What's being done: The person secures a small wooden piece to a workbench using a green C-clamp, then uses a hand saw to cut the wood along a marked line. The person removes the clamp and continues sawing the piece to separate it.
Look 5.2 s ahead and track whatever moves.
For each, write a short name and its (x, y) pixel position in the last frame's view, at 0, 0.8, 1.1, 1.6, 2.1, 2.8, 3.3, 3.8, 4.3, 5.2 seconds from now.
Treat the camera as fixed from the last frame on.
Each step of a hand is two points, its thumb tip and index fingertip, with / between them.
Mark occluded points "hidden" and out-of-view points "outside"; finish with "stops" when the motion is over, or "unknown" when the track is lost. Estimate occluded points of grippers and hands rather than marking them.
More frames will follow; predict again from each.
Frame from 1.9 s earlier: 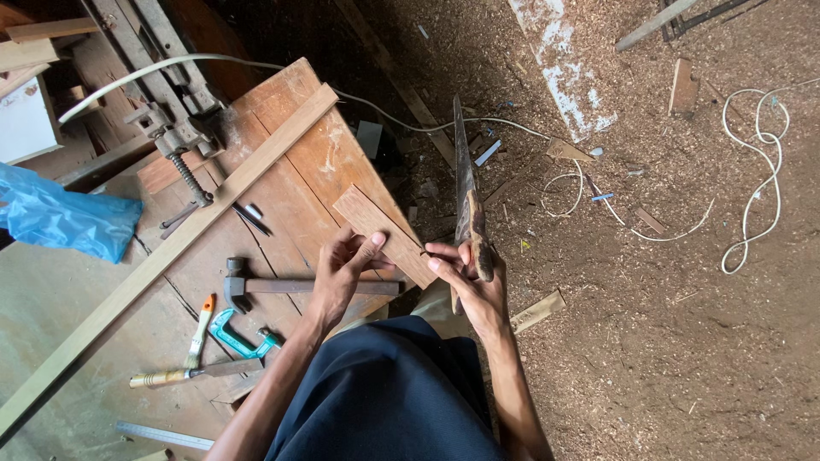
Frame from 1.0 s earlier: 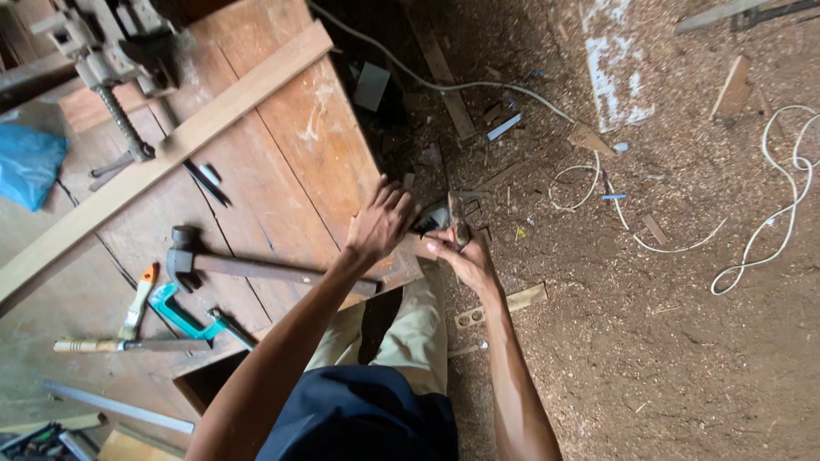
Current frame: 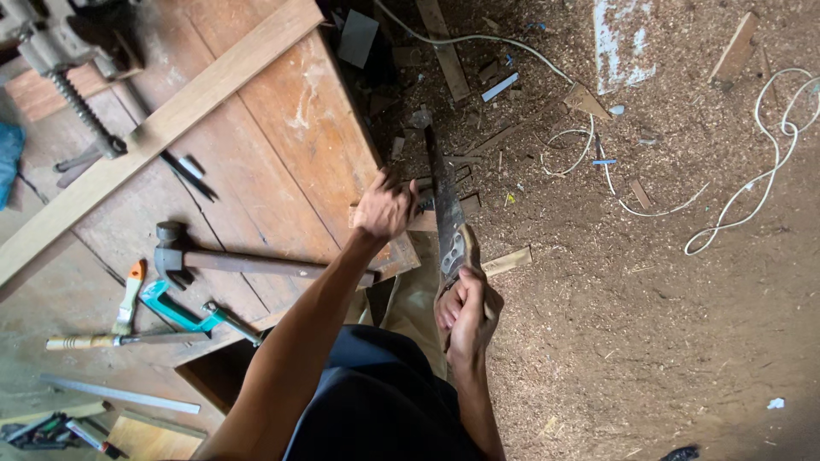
left hand: (415, 191)/(402, 193) (420, 190)/(406, 192) (414, 196)/(396, 187) (419, 200)/(399, 193) (416, 197)/(395, 194) (415, 202)/(395, 198) stops
right hand: (468, 276)/(465, 307) (451, 273)/(444, 296) (451, 278)/(447, 307) (457, 274)/(452, 304) (456, 271)/(453, 299) (456, 273)/(453, 300) (452, 273)/(446, 299) (440, 257)/(427, 274) (447, 262)/(440, 286) (455, 258)/(449, 282)

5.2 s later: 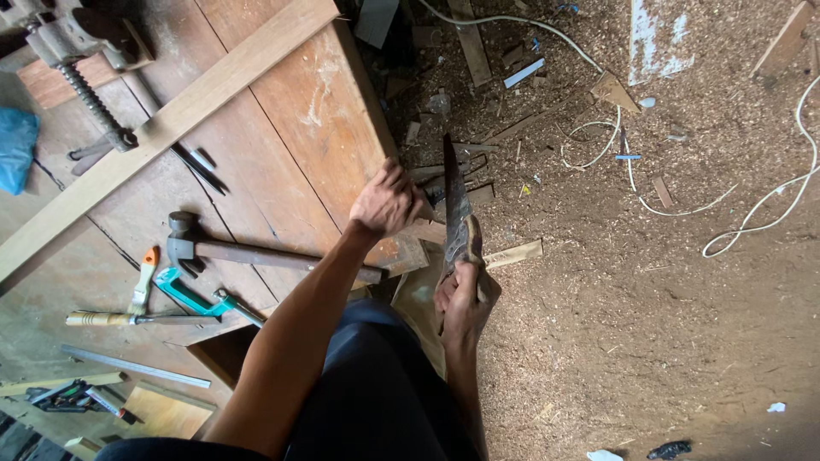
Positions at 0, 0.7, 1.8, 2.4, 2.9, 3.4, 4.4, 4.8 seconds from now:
hand saw with wooden handle: (459, 223) (446, 225) (444, 219) (446, 214) (442, 222) (444, 225) (441, 217) (441, 210)
right hand: (463, 263)/(455, 287) (457, 267)/(446, 285) (448, 259)/(436, 271) (453, 255)/(450, 283) (448, 262)/(444, 287) (455, 263)/(455, 292) (447, 255)/(441, 280) (444, 246)/(439, 264)

